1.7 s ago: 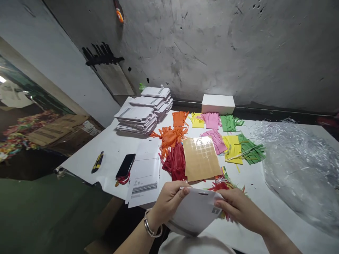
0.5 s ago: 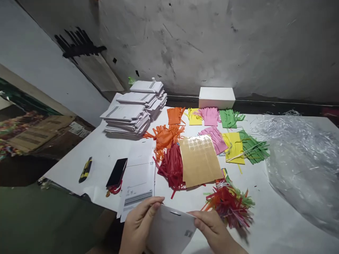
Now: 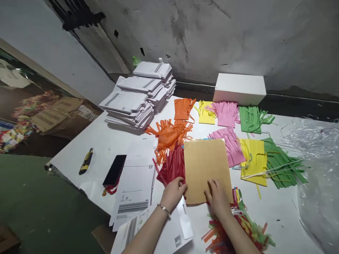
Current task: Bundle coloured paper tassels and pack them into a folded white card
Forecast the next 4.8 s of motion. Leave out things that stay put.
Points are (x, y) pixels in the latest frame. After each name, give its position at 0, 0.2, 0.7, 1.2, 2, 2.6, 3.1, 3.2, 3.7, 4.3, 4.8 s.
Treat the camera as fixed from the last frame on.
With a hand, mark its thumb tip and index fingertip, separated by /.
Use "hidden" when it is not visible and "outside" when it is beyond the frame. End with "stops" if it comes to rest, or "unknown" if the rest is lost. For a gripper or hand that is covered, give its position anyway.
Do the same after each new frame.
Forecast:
white printed card package: (156, 229) (160, 225) (155, 245) outside outside outside outside outside outside outside outside
tan glossy sticker sheet: (207, 170) (207, 169) (204, 169) (203, 172) (205, 171) (204, 173) (204, 173) (205, 173) (204, 178) stops
left hand: (185, 185)/(185, 184) (186, 182)/(187, 185) (186, 195)/(184, 197) (189, 206)/(189, 208) (192, 201)/(187, 212) (192, 197)/(189, 209) (194, 197)/(190, 206) (194, 198)/(190, 207) (183, 190)/(184, 198) outside outside
right hand: (208, 189)/(207, 181) (207, 190)/(206, 183) (203, 194)/(202, 185) (201, 202)/(196, 197) (194, 202)/(194, 207) (198, 210)/(196, 213) (197, 199)/(194, 198) (196, 200)/(193, 200) (211, 219)/(211, 212) outside outside

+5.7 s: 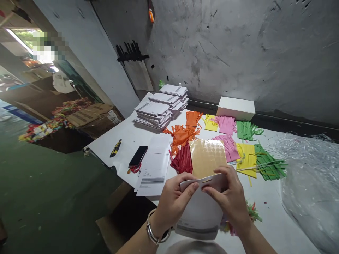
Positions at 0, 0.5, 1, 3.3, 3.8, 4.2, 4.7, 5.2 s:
white printed card package: (201, 206) (198, 197) (194, 190) (227, 223) (221, 206) (216, 196) (214, 200) (211, 213)
multicoloured paper tassel bundle: (241, 217) (241, 217) (241, 217) hidden hidden hidden (212, 169) (211, 191)
left hand: (198, 184)/(200, 185) (182, 176)/(182, 175) (159, 167)/(161, 165) (194, 217)/(203, 208) unknown
right hand: (204, 184)/(214, 173) (225, 183)/(229, 162) (228, 222)/(219, 212) unknown

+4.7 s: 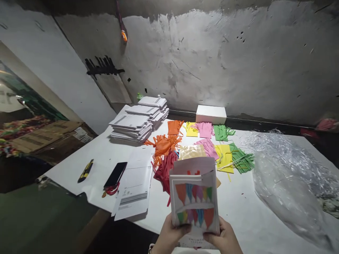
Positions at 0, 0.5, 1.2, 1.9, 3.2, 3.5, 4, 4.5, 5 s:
white printed card package: (194, 201) (192, 215) (199, 212) (199, 215) (201, 219) (200, 220) (201, 220) (201, 221) (200, 223)
multicoloured paper tassel bundle: (193, 173) (193, 194) (199, 201) (201, 208) hidden hidden hidden hidden hidden
left hand: (192, 228)/(193, 211) (185, 222)/(185, 207) (186, 209)/(183, 194) (180, 201)/(189, 197) (192, 203)/(197, 202) (190, 204)/(198, 207) (199, 204)/(200, 199) (200, 205)/(201, 201) (198, 204)/(200, 201)
right hand: (204, 236)/(202, 218) (202, 231)/(204, 210) (214, 210)/(215, 196) (216, 225)/(216, 210) (213, 206)/(211, 204) (213, 208)/(211, 210) (221, 207)/(211, 200) (213, 207)/(205, 200) (211, 210)/(203, 199)

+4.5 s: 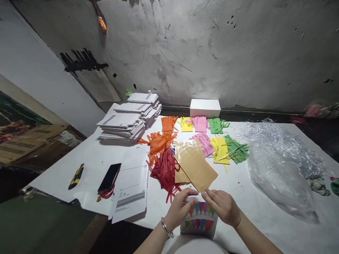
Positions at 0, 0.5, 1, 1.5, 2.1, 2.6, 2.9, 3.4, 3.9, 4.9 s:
white printed card package: (200, 215) (199, 217) (199, 220) (201, 223) (203, 225) (206, 221) (205, 218) (206, 219) (192, 203) (173, 205)
left hand: (197, 200)/(198, 196) (196, 199)/(198, 196) (196, 203)/(198, 199) (199, 209)/(198, 200) (196, 204)/(191, 190) (213, 213)/(219, 213) (213, 209)/(217, 211) (196, 205)/(204, 202) (183, 176)/(184, 176) (175, 170)/(174, 174)
right hand: (210, 201)/(202, 195) (208, 204)/(200, 194) (208, 205)/(200, 197) (209, 208)/(200, 204) (210, 211)/(200, 206) (218, 204)/(209, 201) (218, 209)/(208, 202) (217, 212)/(209, 200) (202, 197)/(202, 182) (208, 171)/(212, 164)

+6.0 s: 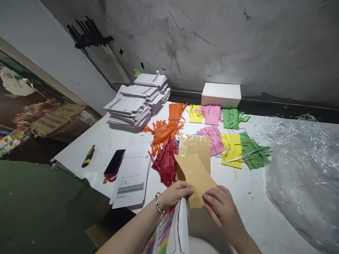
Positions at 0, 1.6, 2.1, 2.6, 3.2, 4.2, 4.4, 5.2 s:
white printed card package: (171, 229) outside outside (166, 245) (179, 246) (199, 222) (202, 219) (194, 218)
tan glossy sticker sheet: (197, 180) (199, 206) (200, 206) (180, 179) (168, 153) stops
left hand: (195, 190)/(192, 197) (200, 217)/(198, 224) (201, 214)/(200, 220) (192, 186)/(188, 189) (186, 197)/(186, 206) (192, 231)/(197, 232) (191, 219)/(196, 219) (195, 202)/(200, 198)
right hand: (209, 203)/(203, 197) (210, 225)/(204, 224) (209, 228)/(201, 226) (221, 226)/(220, 227) (201, 230)/(203, 225) (219, 216)/(223, 211) (225, 221)/(228, 222) (206, 205)/(203, 209)

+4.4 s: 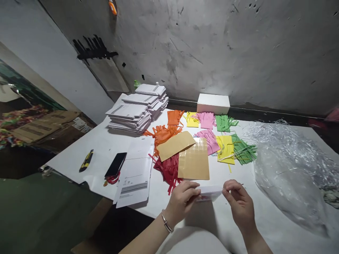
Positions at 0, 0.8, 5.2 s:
white printed card package: (207, 193) (200, 194) (175, 99)
left hand: (198, 194)/(202, 193) (199, 183)/(203, 180) (169, 157)/(171, 151)
right hand: (224, 191)/(226, 191) (208, 184)/(207, 186) (196, 171)/(198, 168)

